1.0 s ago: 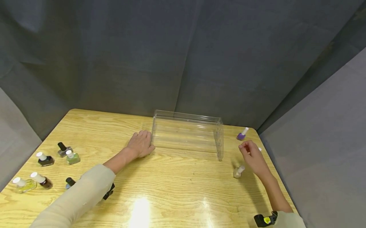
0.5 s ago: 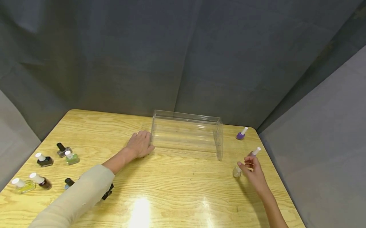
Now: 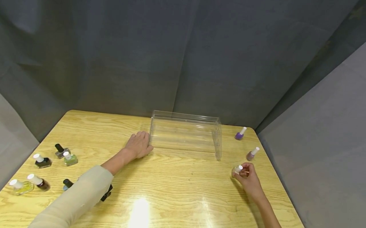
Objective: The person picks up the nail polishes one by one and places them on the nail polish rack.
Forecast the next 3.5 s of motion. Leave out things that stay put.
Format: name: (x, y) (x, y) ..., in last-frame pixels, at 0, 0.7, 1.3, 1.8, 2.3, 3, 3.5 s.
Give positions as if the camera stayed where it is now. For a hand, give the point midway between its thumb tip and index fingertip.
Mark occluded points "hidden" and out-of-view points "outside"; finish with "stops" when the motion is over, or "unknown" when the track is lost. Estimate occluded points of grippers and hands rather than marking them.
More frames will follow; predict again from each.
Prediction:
beige nail polish with white cap: (237, 170) (235, 169) (233, 167) (228, 156) (218, 145) (199, 132) (186, 123)
right hand: (241, 168) (239, 167) (238, 164) (232, 153) (222, 143) (204, 129) (192, 121)

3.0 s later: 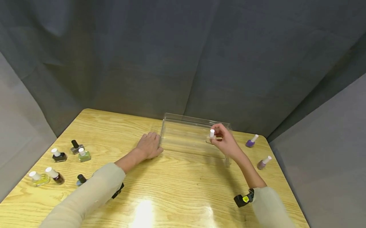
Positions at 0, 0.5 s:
beige nail polish with white cap: (210, 136) (198, 126)
right hand: (215, 134) (203, 125)

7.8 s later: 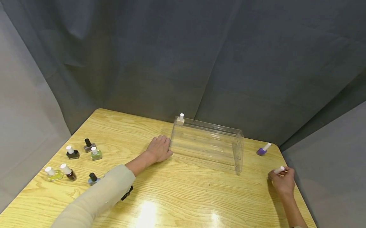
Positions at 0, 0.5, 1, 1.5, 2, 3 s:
mauve nail polish with white cap: (276, 172) (276, 168) (267, 153) (254, 141) (238, 131) (216, 121)
right hand: (280, 169) (279, 164) (271, 149) (259, 137) (242, 129) (220, 119)

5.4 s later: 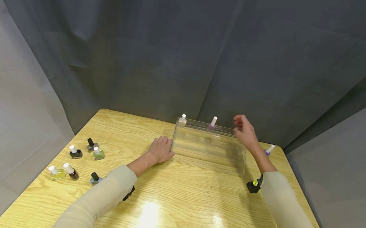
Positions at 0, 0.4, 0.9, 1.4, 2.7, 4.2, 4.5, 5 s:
purple nail polish with white cap: (268, 151) (268, 151) (268, 151) (268, 151) (265, 152) (262, 140) (258, 134) (250, 129)
right hand: (238, 123) (254, 130) (271, 141) (274, 146) (268, 148) (267, 136) (263, 130) (255, 124)

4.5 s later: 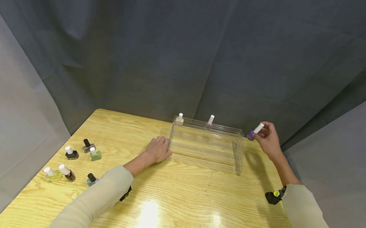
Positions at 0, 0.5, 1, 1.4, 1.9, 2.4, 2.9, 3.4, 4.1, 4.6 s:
purple nail polish with white cap: (255, 132) (247, 127) (241, 127) (239, 128) stops
right hand: (260, 128) (252, 123) (246, 124) (243, 126) (243, 126) (246, 128) (248, 147) (243, 160) (244, 164) (245, 166)

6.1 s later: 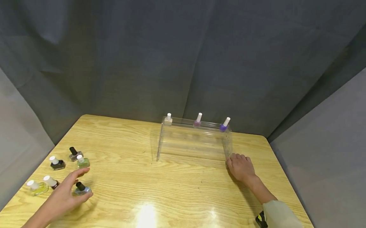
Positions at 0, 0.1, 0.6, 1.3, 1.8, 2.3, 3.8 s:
light blue nail polish with black cap: (83, 189) (83, 189) (83, 189) (90, 183) (109, 170) (134, 149) (169, 128)
left hand: (100, 179) (100, 183) (98, 186) (100, 178) (118, 166) (141, 148) (175, 126)

